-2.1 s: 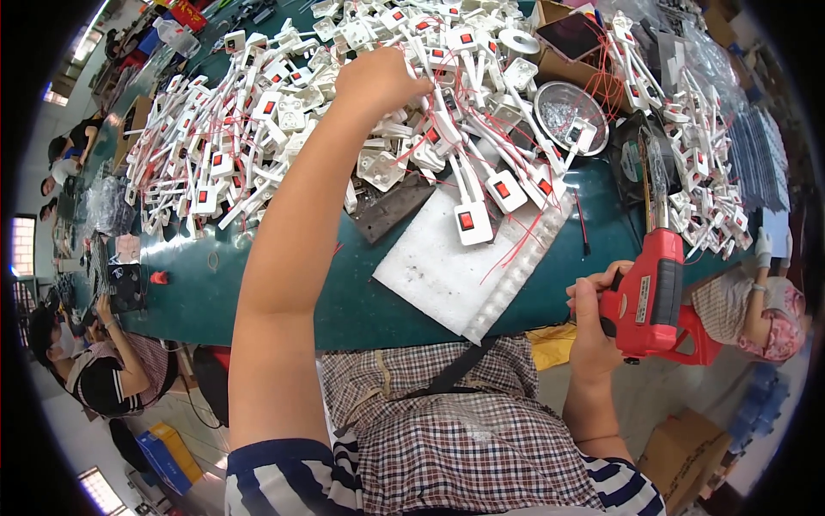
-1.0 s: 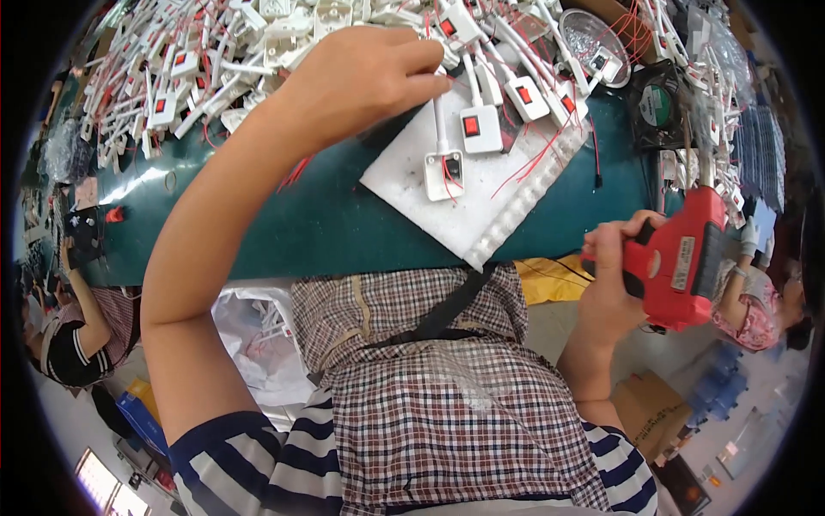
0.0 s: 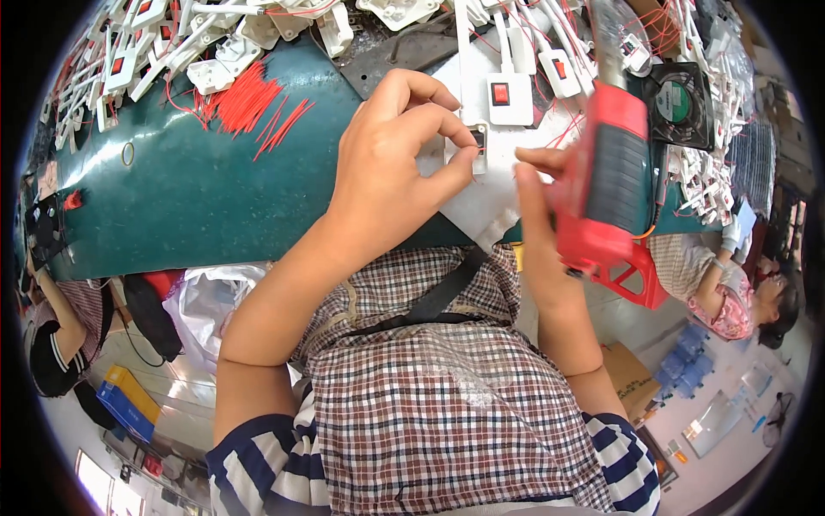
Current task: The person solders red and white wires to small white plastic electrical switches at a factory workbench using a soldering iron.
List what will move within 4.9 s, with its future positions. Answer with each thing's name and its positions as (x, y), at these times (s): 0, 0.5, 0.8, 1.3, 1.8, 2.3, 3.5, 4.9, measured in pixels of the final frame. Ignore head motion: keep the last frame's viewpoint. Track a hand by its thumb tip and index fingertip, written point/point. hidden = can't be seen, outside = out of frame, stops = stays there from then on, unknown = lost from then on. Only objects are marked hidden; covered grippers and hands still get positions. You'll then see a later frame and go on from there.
red soldering gun: (606, 155) (654, 277) (644, 277) (662, 280) (631, 261) (627, 253) (629, 251) (648, 266)
white switch housing with stem: (472, 146) (477, 146) (475, 146) (470, 125) (461, 123) (460, 120) (460, 117) (465, 123)
left hand: (463, 155)/(456, 142) (455, 156)/(451, 146) (455, 158)/(450, 150) (458, 150)/(453, 141) (447, 137)/(442, 125) (443, 138)/(440, 128) (443, 138)/(441, 127) (305, 122)/(286, 111)
right hand: (520, 172)/(553, 150) (607, 307)/(620, 270) (591, 311)/(598, 285) (611, 306)/(614, 279) (576, 296)/(588, 265) (570, 294)/(578, 264) (573, 297)/(581, 261) (602, 286)/(610, 271)

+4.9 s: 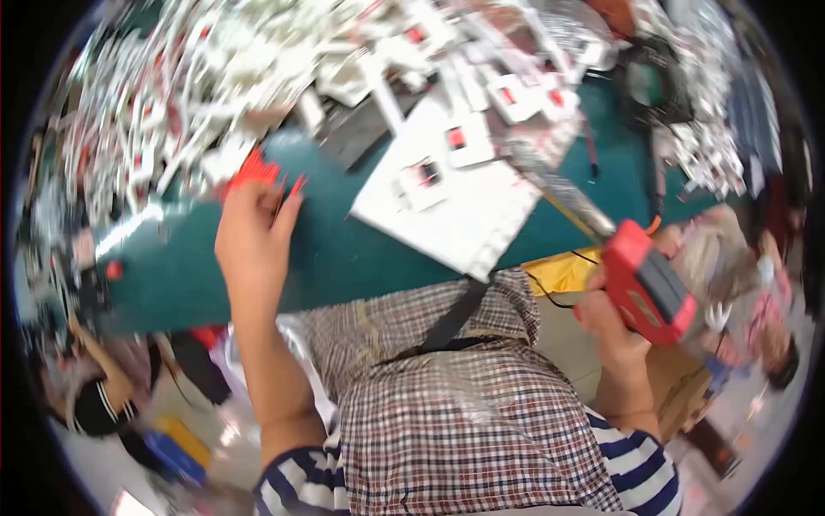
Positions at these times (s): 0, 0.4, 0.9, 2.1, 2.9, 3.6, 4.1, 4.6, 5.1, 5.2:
red soldering gun: (637, 264) (585, 231) (628, 244) (593, 378) (592, 344) (570, 359) (627, 334) (649, 367) (619, 350) (618, 348)
pale blue circuit board panel: hidden (740, 345) (740, 345) (740, 345) (696, 271) (700, 255) (703, 212) (671, 349) (482, 277) (483, 268)
left hand: (304, 195)/(287, 189) (262, 181)/(253, 182) (241, 163)/(225, 150) (610, 239)/(592, 206) (672, 247)/(653, 236) (656, 237)/(649, 210) (621, 193)/(596, 148) (479, 193)/(454, 128) (492, 216)/(446, 149) (494, 219)/(447, 150)
right hand: (590, 295)/(600, 278) (557, 274)/(575, 250) (599, 293)/(596, 251) (559, 414)/(616, 364) (563, 394)/(610, 335) (547, 408)/(598, 348) (551, 390)/(577, 353) (596, 384)/(605, 340) (557, 361)/(569, 341) (556, 360)/(567, 340)

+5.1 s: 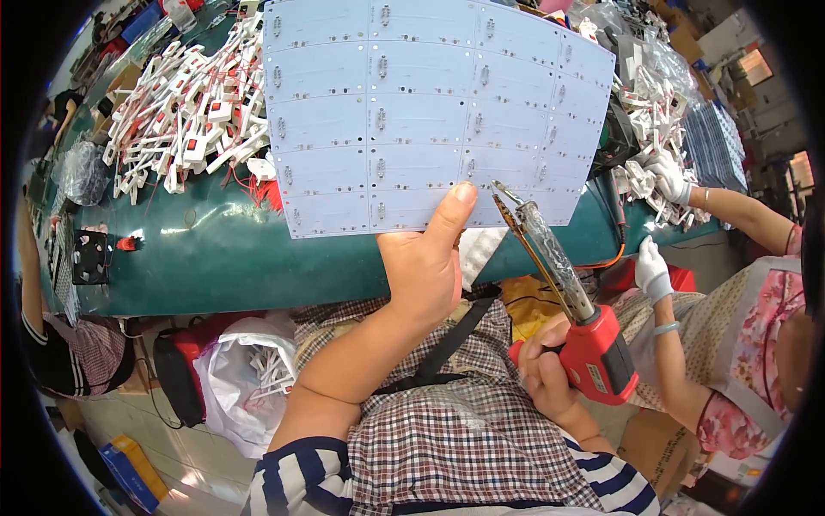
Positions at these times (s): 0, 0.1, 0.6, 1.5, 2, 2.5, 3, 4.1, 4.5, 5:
red soldering gun: (593, 342) (592, 341) (591, 338) (587, 338) (595, 347) (538, 392) (552, 372) (642, 273) (593, 249) (583, 243)
pale blue circuit board panel: (436, 116) (438, 117) (446, 118) (445, 120) (450, 116) (642, 221) (653, 265) (711, 230) stops
left hand: (462, 193)/(434, 154) (463, 195)/(434, 156) (470, 203)/(440, 158) (468, 206)/(441, 162) (469, 199)/(449, 164) (607, 231)/(602, 215) (633, 252)/(630, 246) (382, 216)/(379, 209) (379, 208)/(377, 198) (309, 215)/(299, 212)
right hand: (533, 360)/(542, 339) (532, 358)/(541, 339) (533, 355)/(539, 336) (530, 353)/(533, 343) (537, 358)/(543, 340) (503, 393)/(515, 369) (506, 376)/(528, 354) (594, 288)/(592, 260) (542, 278)/(546, 253) (540, 273)/(540, 246)

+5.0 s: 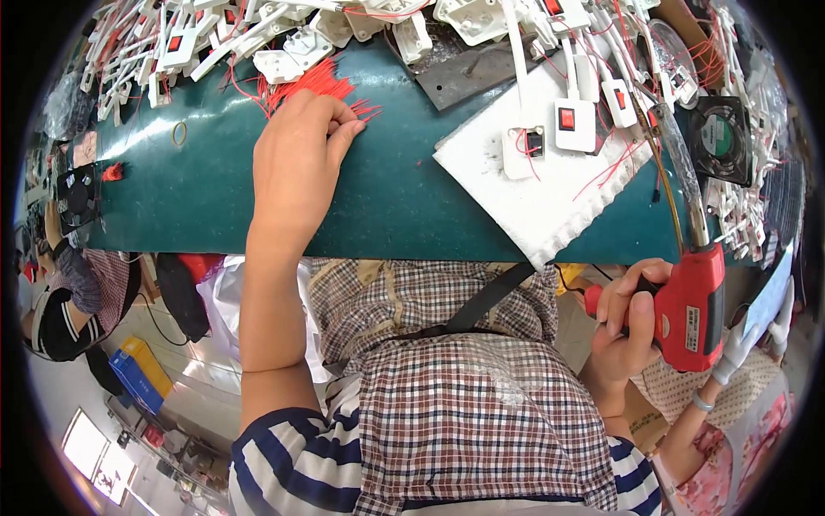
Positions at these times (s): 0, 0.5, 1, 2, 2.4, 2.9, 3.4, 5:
red soldering gun: (691, 290) (690, 299) (676, 305) (647, 312) stops
short red wire: hidden hidden (322, 109) (535, 153) (536, 154) (536, 155) (537, 155) hidden
left hand: (353, 126)/(338, 121) (346, 108)/(328, 104) (342, 97)/(334, 95) (514, 163)/(514, 161) (514, 162)/(518, 156) stops
right hand: (638, 296)/(648, 263) (634, 308)/(644, 276) (619, 316)/(628, 286) (599, 328)/(605, 312) (589, 331)/(595, 313) (596, 329)/(598, 327) (590, 338)/(601, 314) (593, 336)/(603, 314)

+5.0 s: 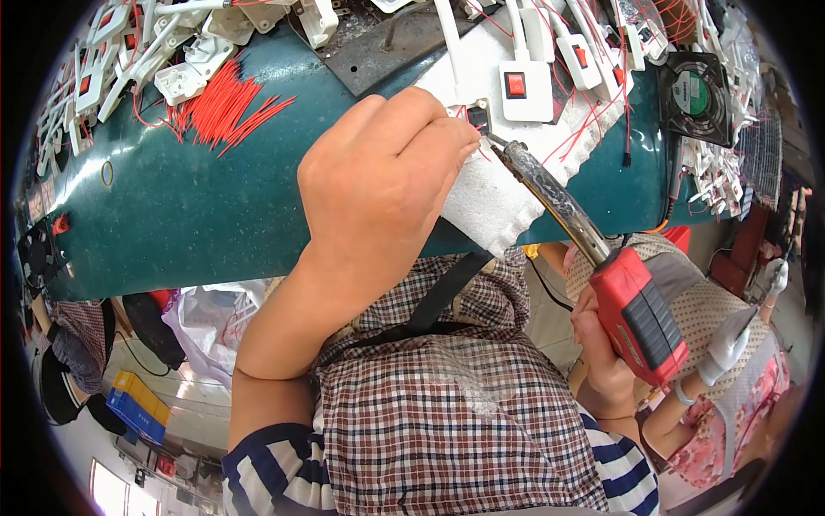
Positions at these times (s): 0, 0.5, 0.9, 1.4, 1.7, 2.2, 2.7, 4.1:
red soldering gun: (629, 294) (656, 298) (659, 288) (653, 290) (659, 287) (520, 163) (566, 113) (643, 199)
white switch housing with stem: (472, 116) (472, 116) (472, 116) (472, 116) (472, 116) (472, 116) (501, 114) (470, 194)
short red wire: hidden (479, 133) (463, 140) (443, 151) (443, 151) (443, 151) (487, 139) (480, 209)
white plastic base cover: hidden hidden hidden outside outside (389, 165) (418, 146) hidden
right hand: (568, 322)/(577, 297) (594, 315)/(600, 301) (599, 300)/(600, 290) (602, 300)/(598, 296) (609, 295)/(605, 289) (465, 196)/(541, 158) (489, 148)/(577, 111) (518, 183)/(573, 167)

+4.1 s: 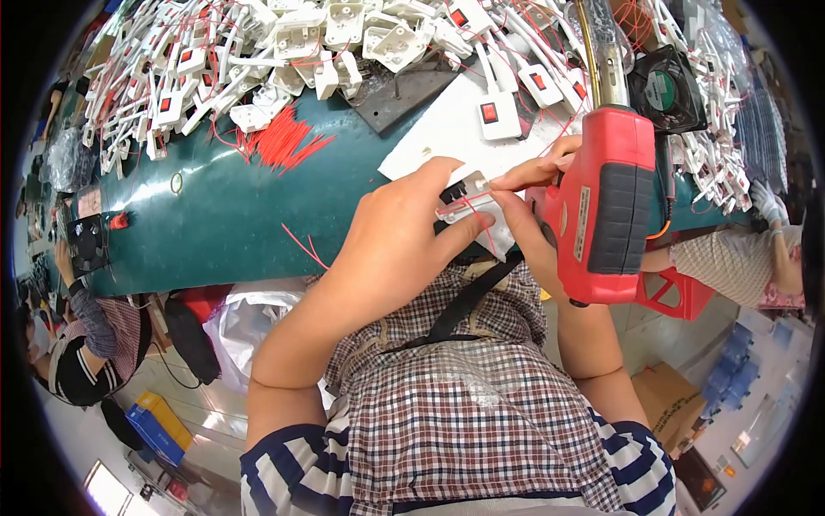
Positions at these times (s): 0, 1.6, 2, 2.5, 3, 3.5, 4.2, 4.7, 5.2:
red soldering gun: (608, 181) (612, 312) (599, 295) (602, 288) (607, 289) (597, 283) (642, 281) (642, 267) (549, 107)
white switch housing with stem: (462, 196) (407, 174) (413, 171) (410, 170) (407, 170) (410, 169) (408, 160) (398, 142) (389, 136)
short red wire: (467, 203) (414, 217) (422, 216) (418, 210) (415, 207) (418, 206) (420, 187) (422, 162) (428, 147)
left hand: (470, 220)/(463, 179) (424, 176)/(410, 153) (426, 172)/(413, 151) (430, 166)/(412, 149) (433, 167)/(410, 151) (433, 168)/(411, 151) (428, 167)/(413, 145) (412, 147)/(405, 123) (403, 164)/(419, 121)
right hand: (506, 191)/(535, 162) (544, 339)/(555, 310) (537, 327)/(545, 307) (538, 323)/(548, 306) (549, 316)/(556, 304) (546, 313)/(554, 298) (573, 302)/(583, 304) (581, 284)/(585, 280) (448, 173)/(479, 110)

